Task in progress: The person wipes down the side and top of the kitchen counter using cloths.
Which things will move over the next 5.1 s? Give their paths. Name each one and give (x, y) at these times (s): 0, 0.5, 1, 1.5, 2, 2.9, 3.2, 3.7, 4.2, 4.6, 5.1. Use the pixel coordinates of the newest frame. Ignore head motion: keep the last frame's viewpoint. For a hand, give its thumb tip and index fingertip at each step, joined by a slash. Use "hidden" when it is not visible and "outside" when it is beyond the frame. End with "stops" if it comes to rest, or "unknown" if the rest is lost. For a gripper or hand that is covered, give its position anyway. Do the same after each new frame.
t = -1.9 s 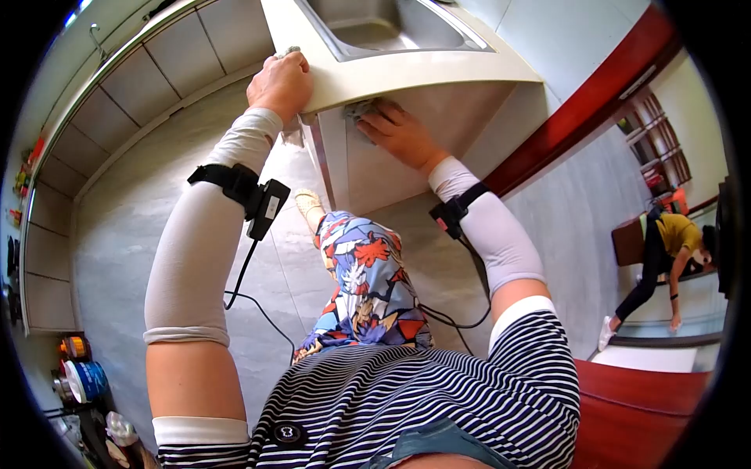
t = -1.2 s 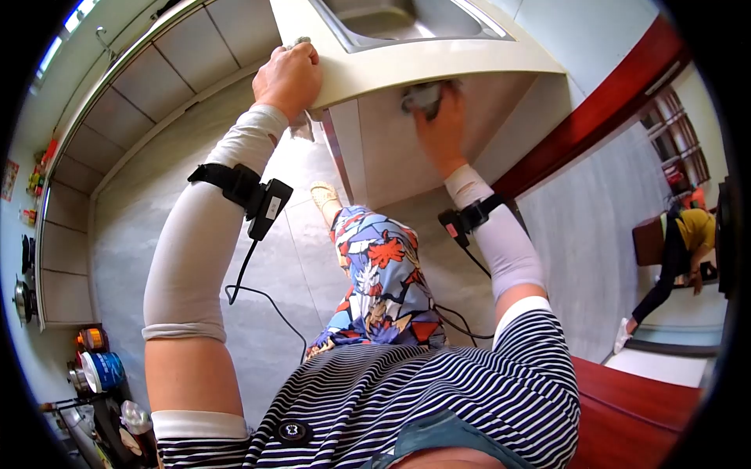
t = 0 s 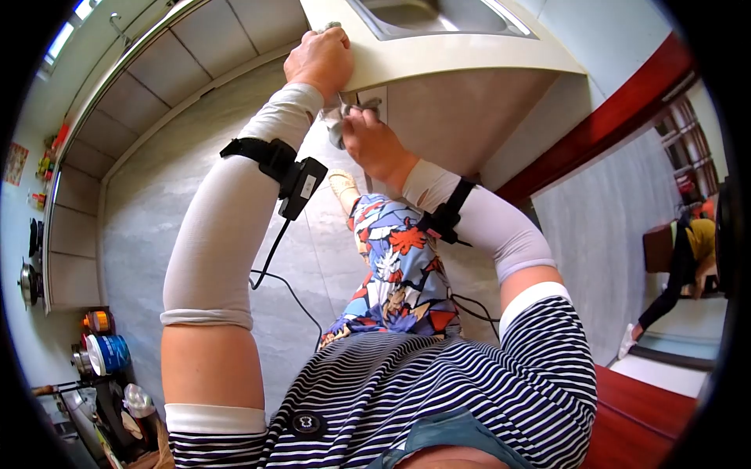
light blue-gray cloth: (341, 124) (344, 125) (363, 115) (366, 117) (510, 239) (585, 220) (532, 194) (441, 203) (409, 204) (396, 203) (396, 201)
off-white textured cloth: (331, 27) (330, 27) (332, 26) (330, 26) (258, 191) (271, 285) (265, 283) (317, 262) (346, 227) (346, 203) (345, 188)
left hand: (345, 47)/(340, 44) (344, 47)/(340, 44) (344, 47)/(340, 44) (340, 47)/(337, 44) (246, 163)/(258, 157) (233, 274)/(262, 257) (239, 283)/(248, 267) (277, 242)/(317, 232) (326, 202)/(349, 203) (328, 183)/(349, 182) (323, 173)/(344, 170)
right hand: (351, 135)/(348, 122) (354, 135)/(349, 125) (373, 128)/(364, 111) (383, 128)/(368, 112) (511, 252)/(518, 227) (606, 218)/(593, 204) (559, 186)/(537, 176) (446, 190)/(439, 189) (408, 199)/(406, 200) (395, 197)/(396, 198) (394, 200)/(394, 201)

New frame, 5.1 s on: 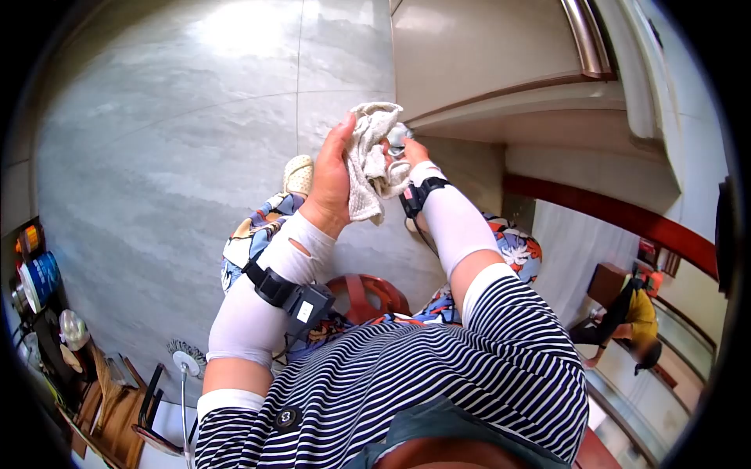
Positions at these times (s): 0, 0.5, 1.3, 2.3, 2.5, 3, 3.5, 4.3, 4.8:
light blue-gray cloth: (398, 138) (406, 123) (533, 136) (499, 118) (547, 110) (459, 117) (497, 122) (428, 127) (403, 143)
off-white textured cloth: (373, 158) (371, 149) (373, 155) (373, 157) (377, 160) (373, 156) (372, 155) (362, 148) (361, 147)
left hand: (341, 114)/(381, 121) (340, 103)/(376, 109) (346, 107)/(378, 106) (349, 107)/(376, 110) (352, 109)/(380, 113) (346, 105)/(373, 109) (348, 104)/(375, 107) (333, 102)/(360, 103) (333, 105)/(364, 105)
right hand: (396, 137)/(395, 138) (415, 120)/(404, 115) (533, 151)/(561, 134) (493, 140)/(520, 116) (533, 126)/(578, 109) (445, 142)/(463, 129) (489, 148)/(513, 125) (418, 147)/(431, 136) (387, 156)/(396, 143)

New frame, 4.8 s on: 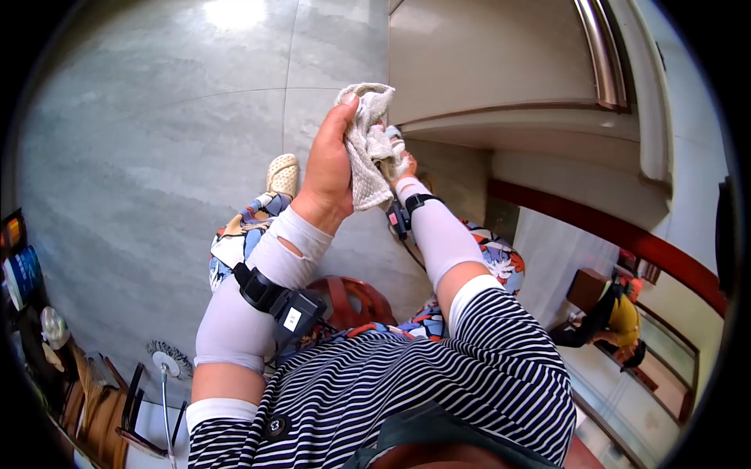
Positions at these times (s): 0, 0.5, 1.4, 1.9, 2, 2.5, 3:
light blue-gray cloth: (395, 143) (413, 139) (486, 124) (513, 120) (491, 122) (459, 179) (433, 221)
off-white textured cloth: (370, 143) (370, 142) (373, 142) (364, 138) (363, 137) (368, 137) (395, 157)
left hand: (344, 96)/(376, 99) (347, 93)/(377, 97) (348, 91)/(375, 92) (337, 88)/(362, 89) (338, 89)/(363, 90) (344, 92)/(361, 91) (383, 102)/(408, 110)
right hand: (378, 155)/(388, 142) (378, 132)/(381, 132) (500, 124)/(495, 120) (513, 127)/(530, 113) (491, 130)/(502, 120) (396, 133)/(400, 136) (441, 219)/(433, 212)

